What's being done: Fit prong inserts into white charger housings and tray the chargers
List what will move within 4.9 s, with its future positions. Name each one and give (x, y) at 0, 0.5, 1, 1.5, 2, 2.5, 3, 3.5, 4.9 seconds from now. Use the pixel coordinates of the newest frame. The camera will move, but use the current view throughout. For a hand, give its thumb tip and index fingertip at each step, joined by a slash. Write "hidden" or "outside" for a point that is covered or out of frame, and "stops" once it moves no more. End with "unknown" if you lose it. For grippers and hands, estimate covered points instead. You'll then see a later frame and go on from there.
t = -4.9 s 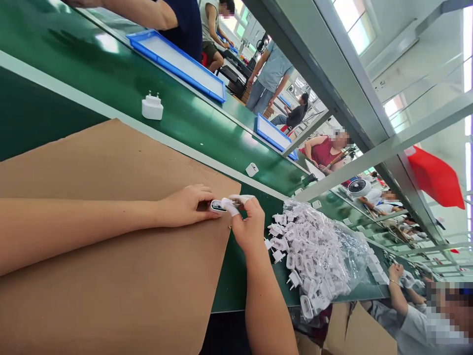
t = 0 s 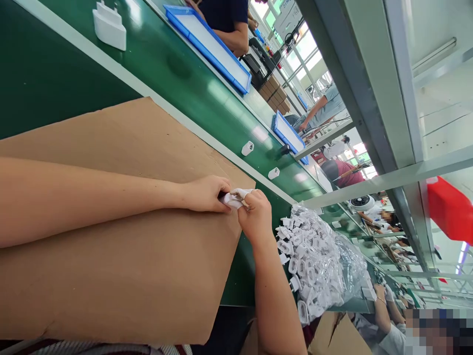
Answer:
white charger housing: (229, 200) (235, 201) (249, 204) (260, 175) (258, 139) (249, 131) stops
white charger housing: (248, 148) (248, 148) (248, 148) (248, 148) (248, 148) (238, 106) (240, 132) hidden (229, 160)
white charger housing: (273, 174) (273, 174) (273, 174) (273, 174) (273, 174) (273, 174) (264, 149) hidden (243, 201)
white two-prong insert: (235, 197) (238, 196) (247, 186) (265, 170) (263, 135) (256, 124) stops
white two-prong insert: hidden hidden hidden hidden (292, 221) (285, 205) (281, 205) (275, 204) (244, 200)
left hand: (232, 210)/(223, 205) (235, 210)/(225, 206) (249, 209)/(238, 208) (239, 173)/(234, 164) (243, 137)/(232, 132) (221, 107)/(214, 93) (238, 144)/(235, 138) unknown
right hand: (244, 206)/(232, 201) (237, 200)/(232, 187) (236, 208)/(243, 184) (275, 225)/(283, 216) (279, 216)/(278, 207) (271, 198)/(269, 196) (273, 194)/(269, 194) (267, 197)/(266, 193) (243, 204)/(237, 194)

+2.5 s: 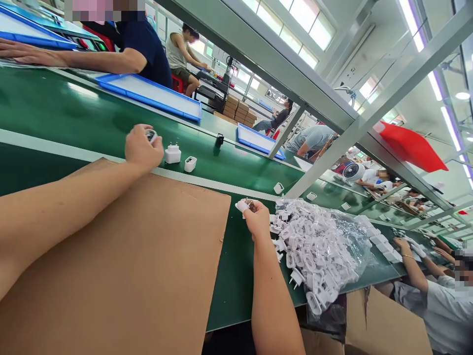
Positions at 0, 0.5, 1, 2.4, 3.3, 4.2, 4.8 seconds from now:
white charger housing: (151, 136) (173, 157) hidden (186, 185) (186, 185) (187, 187) (195, 222)
white charger housing: (190, 164) (188, 164) hidden (168, 219) (182, 229) (39, 139) (39, 139)
white two-prong insert: (242, 205) (237, 206) (231, 208) (189, 217) (200, 219) (34, 128) (34, 128)
white two-prong insert: hidden hidden hidden (254, 222) (254, 222) (234, 207) (223, 218)
left hand: (161, 141)/(152, 132) (195, 167)/(192, 162) unknown
right hand: (238, 203)/(239, 202) (235, 200)/(236, 201) (228, 204)/(231, 201) (209, 220)/(198, 213) (205, 224)/(205, 215) (240, 199)/(235, 198) (221, 212)/(223, 204)

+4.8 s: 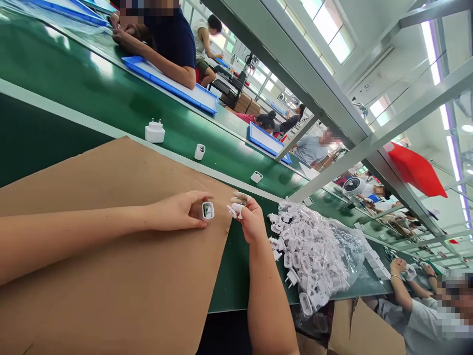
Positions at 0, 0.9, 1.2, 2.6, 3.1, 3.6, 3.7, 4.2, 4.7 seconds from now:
white charger housing: (208, 210) (201, 213) (199, 214) (178, 130) (161, 123) stops
white charger housing: (200, 151) (200, 151) (200, 151) (200, 151) (161, 105) (192, 147) (196, 153) (192, 183) (192, 183)
white charger housing: (256, 177) (256, 177) (256, 177) (256, 177) (256, 177) (221, 171) (212, 169) (209, 211) (200, 210)
white two-prong insert: (235, 210) (200, 207) (200, 208) (180, 121) (170, 117) (155, 111) stops
white two-prong insert: hidden hidden hidden (267, 214) (261, 206) (279, 201) (280, 202) (237, 222) (193, 203)
left hand: (211, 225)/(212, 203) (209, 224)/(201, 220) (209, 224)/(200, 220) (177, 136)/(159, 120) (168, 118)/(157, 106) unknown
right hand: (232, 205)/(233, 197) (221, 216)/(207, 207) (219, 217)/(207, 210) (262, 218)/(263, 211) (255, 216)/(252, 205) (253, 206)/(256, 194) (250, 205)/(253, 193) (234, 224)/(227, 213) (217, 217)/(208, 205)

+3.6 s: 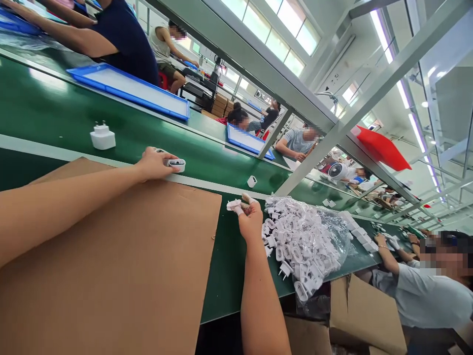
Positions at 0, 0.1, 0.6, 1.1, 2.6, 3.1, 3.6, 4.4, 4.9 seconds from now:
white charger housing: (161, 158) (167, 164) (167, 196) stops
white charger housing: (181, 177) (184, 179) (175, 224) (163, 223) (174, 156) (63, 138) stops
white charger housing: (252, 181) (252, 181) (252, 181) (252, 181) (252, 181) (198, 162) (196, 213) (169, 227) (184, 222)
white two-prong insert: (245, 200) (243, 202) (205, 229) (153, 219) (175, 151) (60, 127) stops
white two-prong insert: (234, 205) (230, 205) (232, 206) (232, 206) (228, 211) (222, 203) (222, 204) (186, 223) (190, 216)
right hand: (237, 208)/(238, 195) (233, 207)/(235, 195) (219, 230)/(210, 219) (199, 226)/(187, 216) (225, 212)/(228, 208) (219, 205)/(221, 200) (218, 203)/(221, 199) (205, 230)/(192, 230) (210, 225)/(212, 206)

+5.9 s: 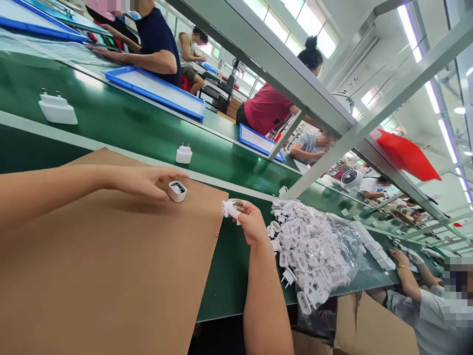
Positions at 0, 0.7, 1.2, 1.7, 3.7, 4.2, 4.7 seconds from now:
white charger housing: (183, 200) (193, 219) (191, 220) (183, 222) (194, 175) (146, 141) (146, 141)
white charger housing: (283, 191) (283, 191) (283, 191) (283, 191) (283, 191) (283, 191) (259, 199)
white two-prong insert: (228, 208) (207, 212) (205, 213) (208, 213) (195, 169) (182, 145) (182, 145)
white two-prong insert: hidden hidden hidden hidden hidden (260, 207) (240, 205)
right hand: (228, 213)/(228, 202) (205, 214)/(210, 208) (201, 216)/(210, 208) (205, 214)/(210, 206) (264, 210)/(274, 208) (253, 215)/(248, 207) (219, 209)/(228, 203)

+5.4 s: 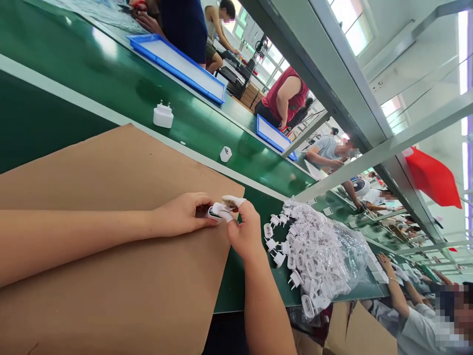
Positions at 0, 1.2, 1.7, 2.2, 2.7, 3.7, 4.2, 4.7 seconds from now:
white charger housing: (215, 212) (249, 161) (256, 161) stops
white charger housing: (225, 154) (225, 154) (215, 161) (204, 168) (220, 211) (212, 210) stops
white two-prong insert: (221, 208) (251, 155) (261, 155) stops
white two-prong insert: hidden (267, 229) (254, 210) (251, 207) (240, 204) (221, 209) stops
left hand: (221, 221)/(215, 216) (235, 162)/(229, 157) unknown
right hand: (228, 213)/(220, 200) (267, 236)/(269, 224) (245, 215)/(251, 207) (243, 207)/(248, 197) (237, 207)/(241, 194) (228, 213)/(217, 205) (232, 217)/(222, 217) (231, 214)/(218, 213)

